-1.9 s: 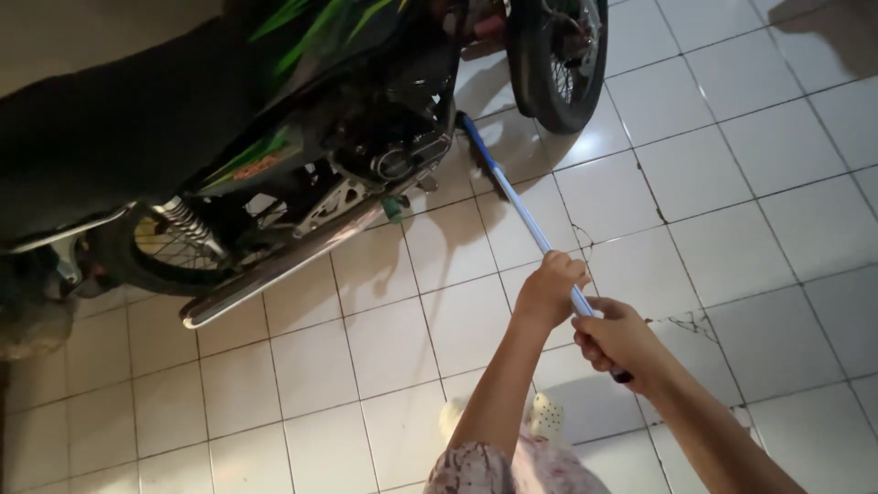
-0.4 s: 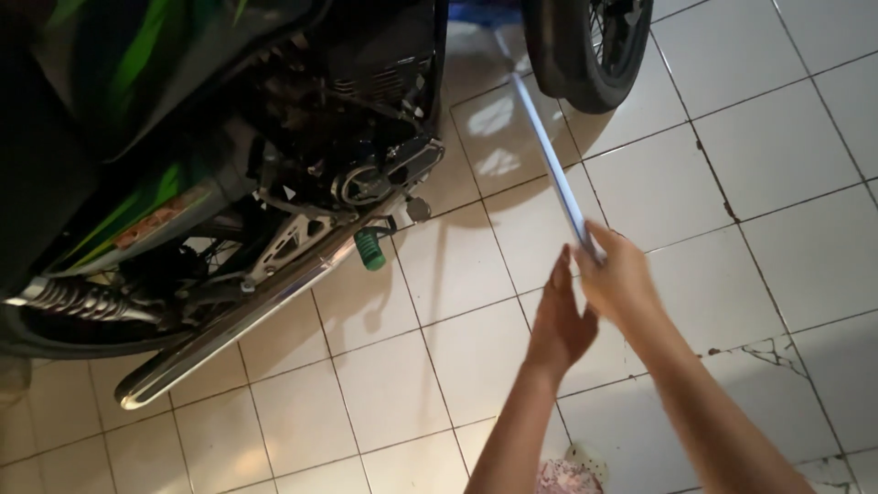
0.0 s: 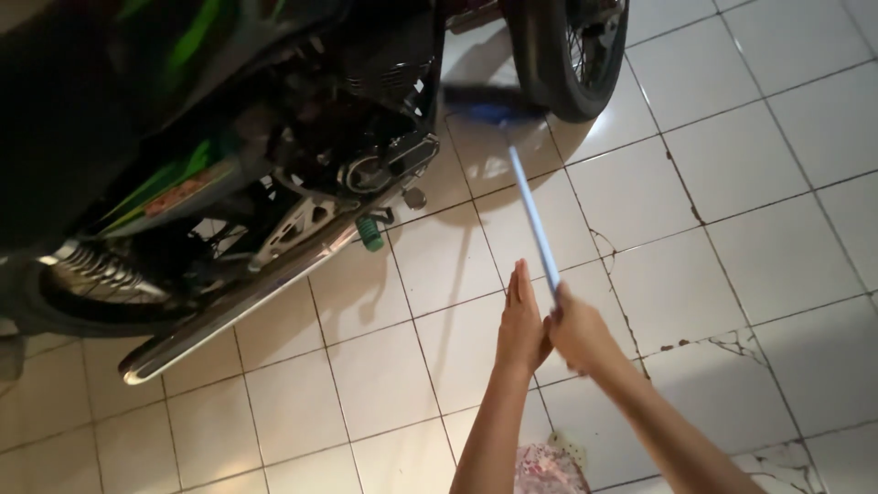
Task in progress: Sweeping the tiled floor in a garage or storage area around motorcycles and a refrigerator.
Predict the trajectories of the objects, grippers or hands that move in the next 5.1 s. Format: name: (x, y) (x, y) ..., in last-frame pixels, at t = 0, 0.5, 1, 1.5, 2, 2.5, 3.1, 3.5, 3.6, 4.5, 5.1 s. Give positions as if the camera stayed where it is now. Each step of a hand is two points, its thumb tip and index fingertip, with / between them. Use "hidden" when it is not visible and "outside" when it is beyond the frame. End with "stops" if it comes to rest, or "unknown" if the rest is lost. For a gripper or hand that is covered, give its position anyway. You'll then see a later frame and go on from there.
blue broom with black bristles: (531, 213) (527, 288) (418, 340) outside (501, 451) (425, 441) outside outside outside outside outside
left hand: (546, 319)/(519, 262) (589, 355)/(559, 305) (464, 452)/(429, 398) outside outside outside outside outside outside outside outside
right hand: (555, 309)/(557, 288) (607, 432)/(606, 406) (445, 436)/(454, 418) outside outside outside outside outside outside outside outside

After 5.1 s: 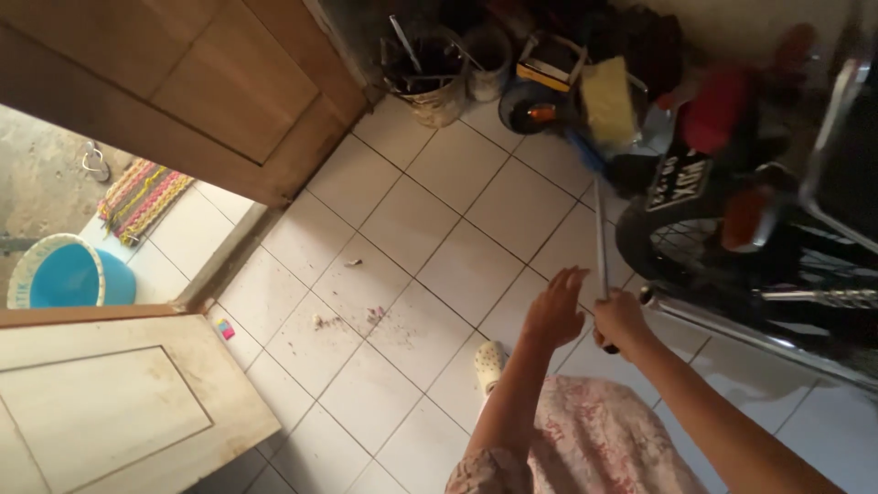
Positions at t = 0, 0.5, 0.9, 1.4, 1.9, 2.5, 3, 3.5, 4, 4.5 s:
blue broom with black bristles: (601, 240) (421, 262) (476, 192) (333, 232) (382, 164) (360, 114) (251, 197) (258, 175) (218, 187) (218, 193)
left hand: (587, 315)/(588, 272) (483, 284)/(483, 269) (461, 253)/(463, 218) (389, 251)/(389, 238) (407, 206)/(394, 174) (399, 137)/(392, 132) (293, 200)/(289, 204) (300, 176)/(291, 171) (272, 174)/(262, 172) (262, 173)/(253, 171)
right hand: (593, 306)/(588, 312) (491, 316)/(483, 316) (474, 256)/(473, 263) (386, 269)/(383, 277) (416, 201)/(414, 210) (381, 154)/(382, 158) (297, 219)/(301, 219) (302, 187)/(304, 186) (263, 175)/(263, 172) (245, 132)/(265, 142)

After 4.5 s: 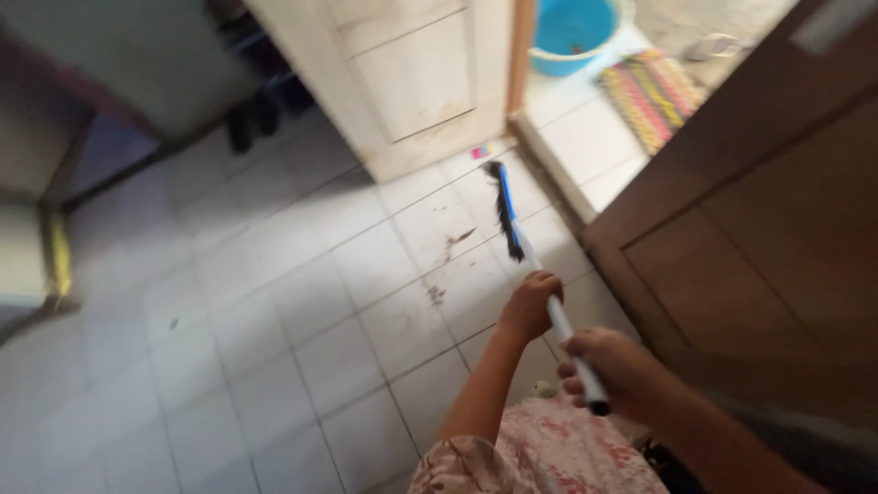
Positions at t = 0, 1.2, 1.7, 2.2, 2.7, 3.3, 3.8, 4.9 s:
blue broom with black bristles: (535, 266) (417, 344) (443, 327) (435, 413) (540, 277) (560, 320) (572, 330) (422, 347)
left hand: (554, 303)/(557, 298) (355, 459)/(354, 444) (351, 439)/(348, 425) (375, 443)/(372, 430) (429, 397)/(427, 384) (458, 379)/(459, 367) (495, 354)/(497, 340) (379, 404)/(377, 392)
right hand: (568, 339)/(561, 344) (454, 352)/(462, 358) (490, 364)/(497, 361) (480, 416)/(486, 420) (582, 308)/(583, 305) (604, 338)/(605, 333) (628, 356)/(617, 340) (452, 349)/(466, 352)

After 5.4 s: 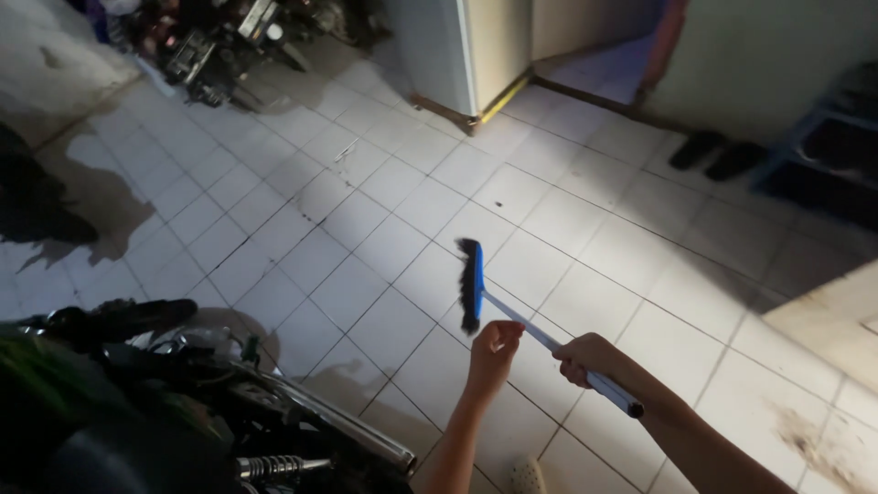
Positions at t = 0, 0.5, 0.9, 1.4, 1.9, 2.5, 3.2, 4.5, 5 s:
blue broom with black bristles: (538, 333) (472, 217) (424, 152) (372, 106) (371, 89) (362, 79) (380, 145) (436, 147) (432, 146)
left hand: (517, 331)/(520, 325) (456, 223)/(457, 216) (396, 158)/(397, 153) (339, 103)/(342, 100) (328, 61)/(330, 58) (331, 79)/(333, 94) (332, 169)/(337, 177) (385, 166)/(388, 156) (384, 161)/(388, 153)
right hand: (556, 350)/(565, 359) (487, 226)/(494, 226) (436, 158)/(441, 157) (382, 117)/(384, 119) (367, 103)/(370, 107) (348, 94)/(357, 94) (348, 175)/(353, 181) (428, 161)/(430, 164) (423, 159)/(421, 159)

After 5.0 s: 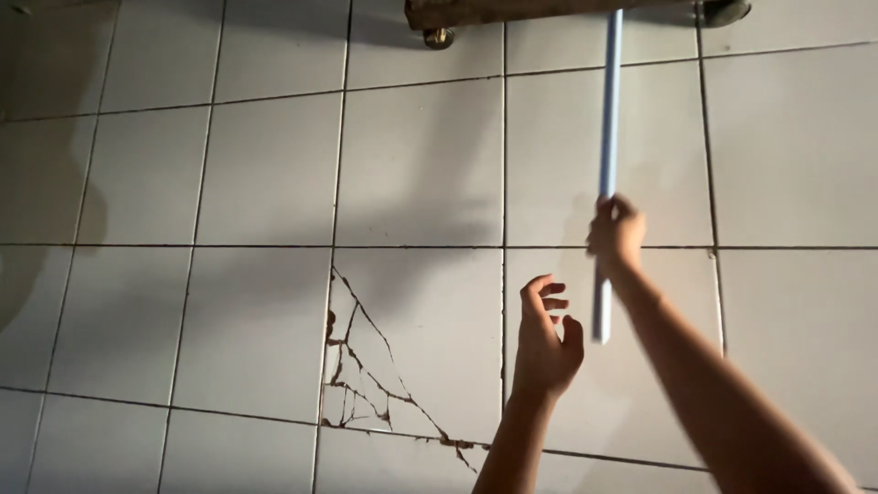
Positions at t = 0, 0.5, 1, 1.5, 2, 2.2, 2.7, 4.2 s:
blue broom with black bristles: (609, 151) (596, 246) hidden hidden outside hidden hidden hidden
left hand: (568, 321)/(552, 282) (543, 405)/(569, 364) unknown
right hand: (605, 206)/(598, 211) (582, 414)/(568, 401) unknown

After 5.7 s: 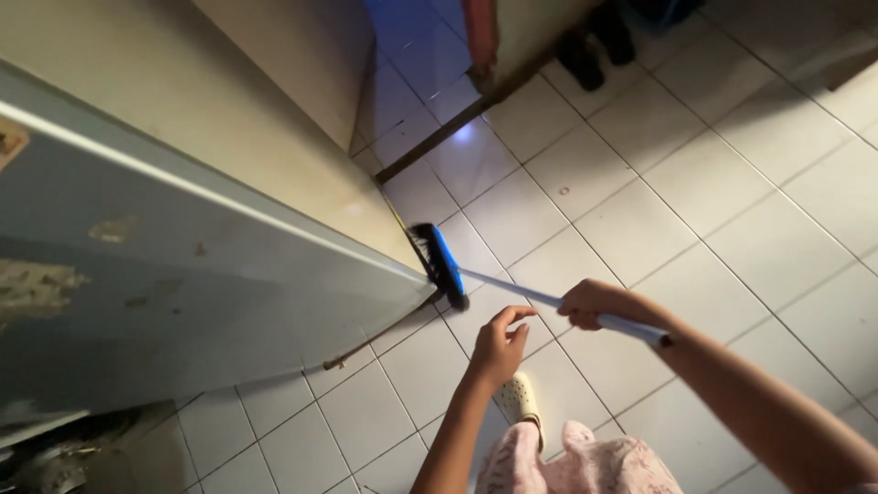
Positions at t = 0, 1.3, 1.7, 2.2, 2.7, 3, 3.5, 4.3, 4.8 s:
blue broom with black bristles: (528, 294) (479, 204) (503, 181) (483, 182) (611, 130) (672, 131) (495, 192) (683, 201) (617, 281)
left hand: (527, 325)/(535, 311) (523, 221)/(523, 210) (525, 208)/(526, 197) (506, 192)/(507, 182) (546, 179)/(548, 167) (568, 167)/(574, 157) (527, 188)/(534, 178) (553, 191)/(564, 184) (581, 196)/(594, 188)
right hand: (560, 308)/(575, 313) (504, 215)/(510, 216) (521, 194)/(532, 195) (508, 192)/(514, 197) (626, 149)/(639, 156) (656, 168)/(662, 171) (529, 216)/(535, 221) (687, 241)/(690, 243) (649, 308)/(647, 304)

